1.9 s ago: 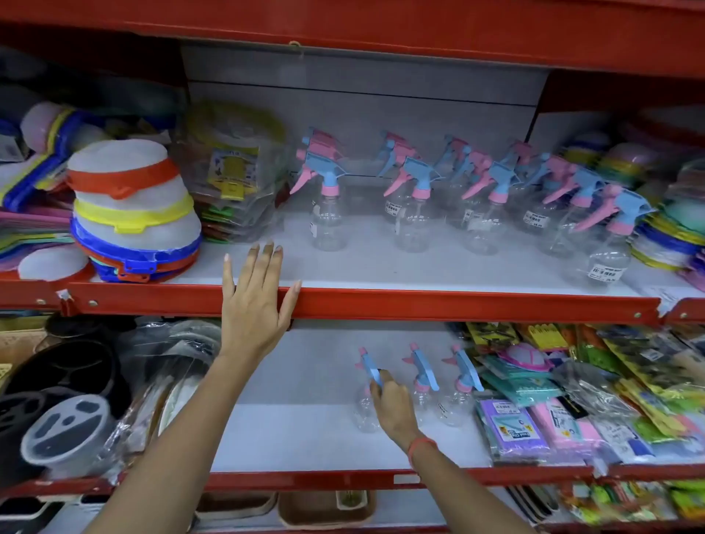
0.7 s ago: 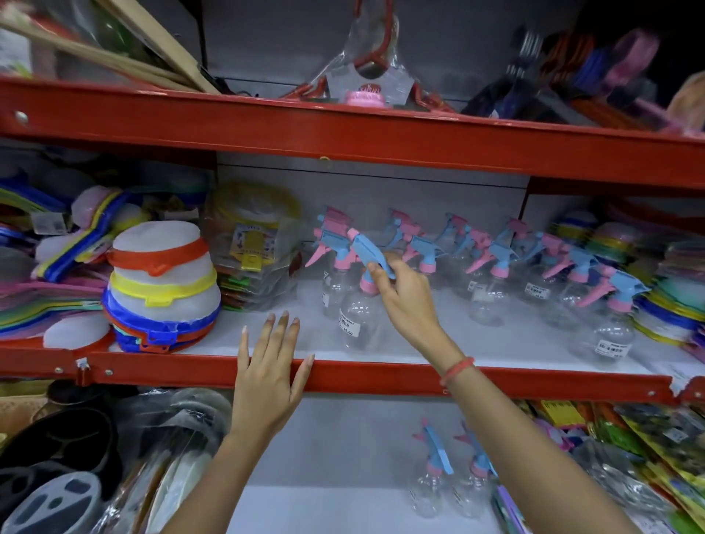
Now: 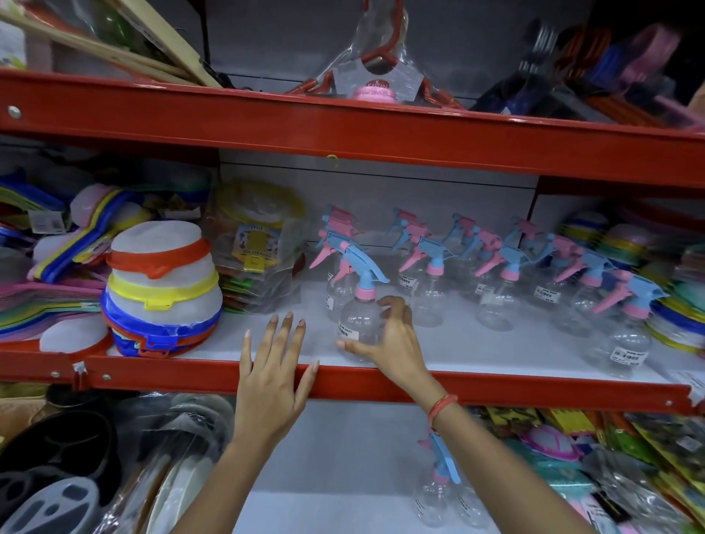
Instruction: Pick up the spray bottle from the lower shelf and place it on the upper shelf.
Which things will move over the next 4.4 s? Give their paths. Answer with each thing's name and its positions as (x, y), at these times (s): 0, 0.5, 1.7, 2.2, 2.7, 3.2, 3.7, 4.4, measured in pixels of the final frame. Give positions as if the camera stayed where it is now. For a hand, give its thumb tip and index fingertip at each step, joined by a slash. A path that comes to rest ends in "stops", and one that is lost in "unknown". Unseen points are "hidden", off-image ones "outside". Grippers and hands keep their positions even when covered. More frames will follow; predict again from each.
clear spray bottle with blue and pink trigger: (436, 487) (436, 487) (453, 483) (511, 345) (461, 314) stops
clear spray bottle with blue and pink trigger: (473, 504) (473, 504) (473, 504) (473, 504) (473, 504) (473, 504) (473, 504) (481, 484)
right hand: (337, 344)/(379, 300) (348, 342)/(374, 288) (468, 460)/(461, 453) (535, 296)/(521, 281) (471, 272)/(470, 264) (432, 341)/(475, 311) (443, 343)/(470, 292) (481, 466)/(492, 468)

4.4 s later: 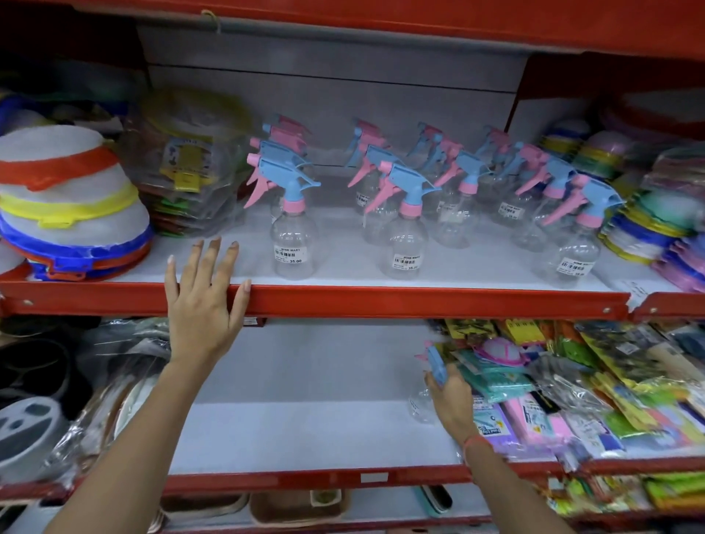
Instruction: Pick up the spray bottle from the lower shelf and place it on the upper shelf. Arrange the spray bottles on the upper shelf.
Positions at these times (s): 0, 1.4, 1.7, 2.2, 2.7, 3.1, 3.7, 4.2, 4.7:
clear spray bottle with blue and pink trigger: (292, 226) (292, 226) (292, 226) (292, 226) (292, 226) (292, 226) (278, 231) stops
clear spray bottle with blue and pink trigger: (408, 227) (408, 227) (408, 227) (408, 227) (408, 227) (408, 227) (408, 227) (407, 228) (393, 228)
clear spray bottle with blue and pink trigger: (427, 388) (497, 223) (494, 230) stops
left hand: (242, 277)/(228, 243) (245, 281)/(229, 248) (245, 281)/(229, 250) (245, 282)/(230, 250) (244, 278)/(228, 257) (247, 219)/(280, 240) (231, 218)/(262, 229) (354, 221)/(378, 239) (371, 217)/(396, 252)
right hand: (429, 373)/(439, 375) (516, 172)/(519, 174) (509, 190)/(520, 186) (465, 250)/(499, 217) (488, 233)/(520, 212) (315, 228)/(320, 232) (295, 228)/(301, 235) (423, 236)/(437, 234) (407, 235)/(410, 238)

